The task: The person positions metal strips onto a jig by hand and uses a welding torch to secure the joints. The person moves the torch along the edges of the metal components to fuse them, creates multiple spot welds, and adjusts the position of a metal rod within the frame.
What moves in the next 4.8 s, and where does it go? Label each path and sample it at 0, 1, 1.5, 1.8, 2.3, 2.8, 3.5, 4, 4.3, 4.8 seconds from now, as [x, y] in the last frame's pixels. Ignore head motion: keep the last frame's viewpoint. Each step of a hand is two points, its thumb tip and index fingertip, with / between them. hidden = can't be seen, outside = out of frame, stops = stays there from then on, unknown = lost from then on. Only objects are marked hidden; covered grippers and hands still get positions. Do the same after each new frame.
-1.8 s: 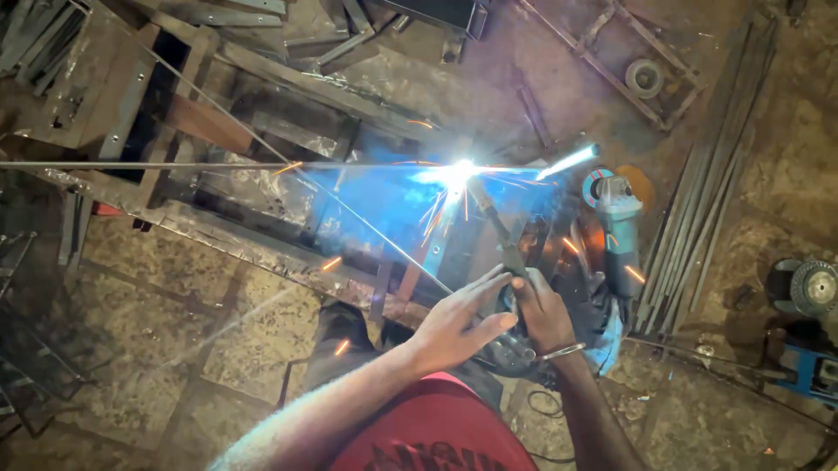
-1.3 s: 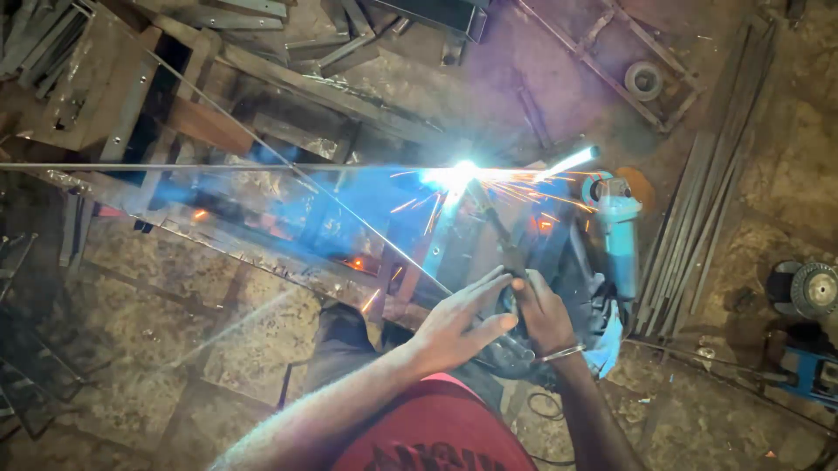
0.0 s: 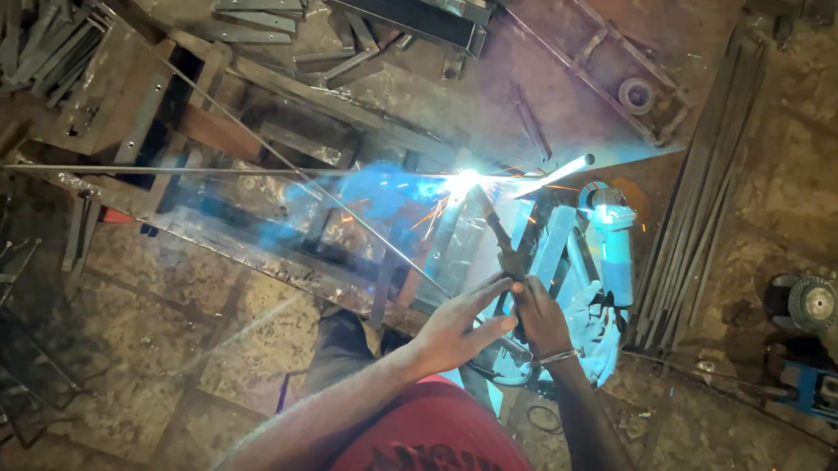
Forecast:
welding torch: [505, 249] [582, 254] [522, 251] [481, 249] [401, 246] [366, 232] stops
left hand: [510, 325]/[509, 277] [495, 317]/[496, 275] unknown
right hand: [517, 289]/[513, 286] [595, 274]/[573, 289] unknown

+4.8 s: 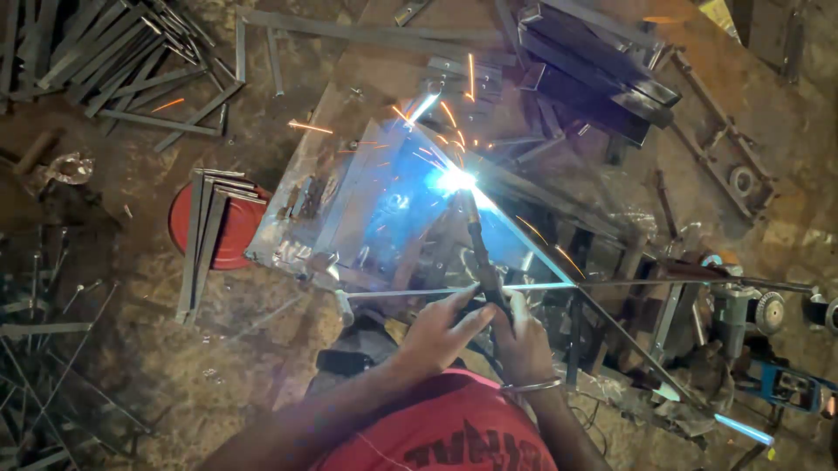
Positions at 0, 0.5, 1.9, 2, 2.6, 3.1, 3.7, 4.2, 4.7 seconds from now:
welding torch: [484, 267] [481, 265] [470, 259] [471, 263] [468, 257] [467, 257] [469, 257] [470, 257] [509, 276]
left hand: [488, 314]/[476, 283] [486, 313]/[477, 283] [479, 311]/[470, 280] [478, 311]/[470, 280] [475, 307]/[470, 277] [477, 307]/[473, 279] [475, 306]/[463, 272] [477, 306]/[465, 270] [480, 319]/[473, 287]
right hand: [490, 317]/[494, 296] [489, 311]/[491, 298] [480, 301]/[482, 290] [478, 299]/[483, 287] [472, 293]/[484, 284] [473, 292]/[485, 283] [474, 294]/[482, 283] [476, 292]/[484, 285] [511, 324]/[510, 302]

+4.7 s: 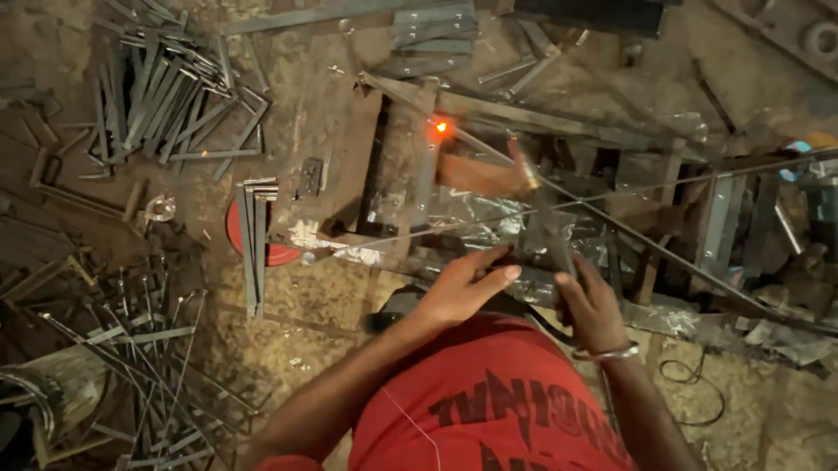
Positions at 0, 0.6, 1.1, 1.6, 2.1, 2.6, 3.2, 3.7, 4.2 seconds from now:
welding torch: [549, 225] [580, 241] [578, 267] [566, 291] [571, 284] [496, 253] [510, 250] [519, 248] [498, 225]
X-shaped frame of crossed metal strips: [580, 201] [580, 201] [533, 180] [564, 184] [565, 171] [573, 200] [584, 198] stops
left hand: [513, 269]/[508, 242] [237, 37]/[254, 38] outside/[286, 14] outside/[266, 2] [218, 3]/[242, 56] [300, 61]/[316, 106] [292, 87]/[315, 132] [283, 146]/[304, 157] [490, 236]/[524, 278]
right hand: [558, 274]/[558, 253] [587, 293]/[579, 306] [575, 321]/[570, 321] [564, 332]/[566, 319] [584, 335]/[578, 328] [522, 294]/[535, 275] [530, 292]/[533, 276] [537, 282]/[542, 278] [537, 258]/[549, 249]

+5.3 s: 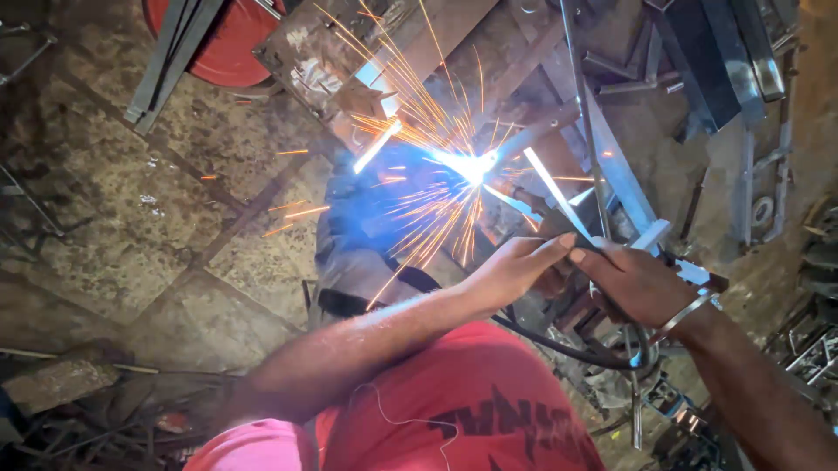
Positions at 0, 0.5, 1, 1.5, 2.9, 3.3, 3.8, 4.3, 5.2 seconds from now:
welding torch: [553, 220] [560, 222] [563, 225] [569, 223] [569, 218] [570, 215] [568, 216] [563, 215] [576, 229]
left hand: [567, 238]/[568, 273] [571, 242]/[571, 277] [574, 242]/[577, 276] [579, 244]/[582, 278] [583, 237]/[581, 273] [581, 234]/[580, 269] [580, 235]/[579, 271] [573, 233]/[578, 266] [585, 256]/[558, 293]
right hand: [579, 257]/[587, 272] [582, 259]/[588, 270] [586, 260]/[596, 281] [593, 260]/[603, 278] [595, 255]/[599, 272] [595, 252]/[598, 272] [588, 250]/[596, 272] [583, 248]/[588, 268] [600, 269]/[590, 277]

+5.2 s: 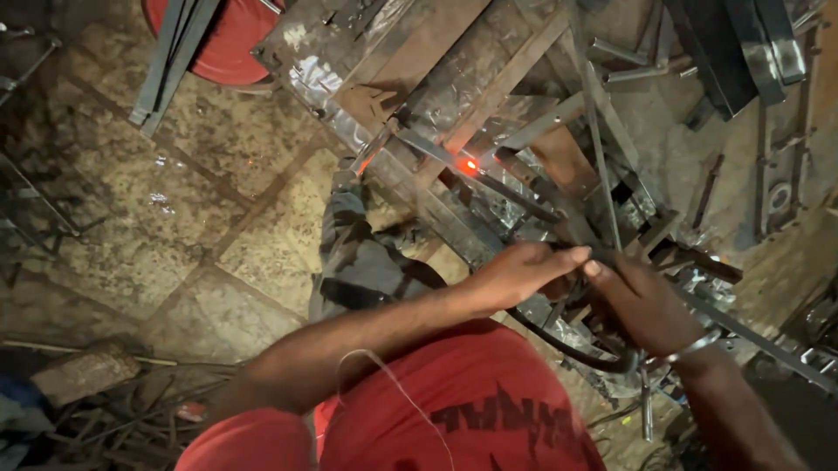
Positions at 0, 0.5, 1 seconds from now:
welding torch: [570, 228] [614, 261] [553, 246]
left hand: [577, 254]/[551, 291] [610, 331]/[562, 309] [547, 282]/[533, 259]
right hand: [592, 268]/[583, 275] [611, 320]/[593, 317] [560, 301]/[553, 277]

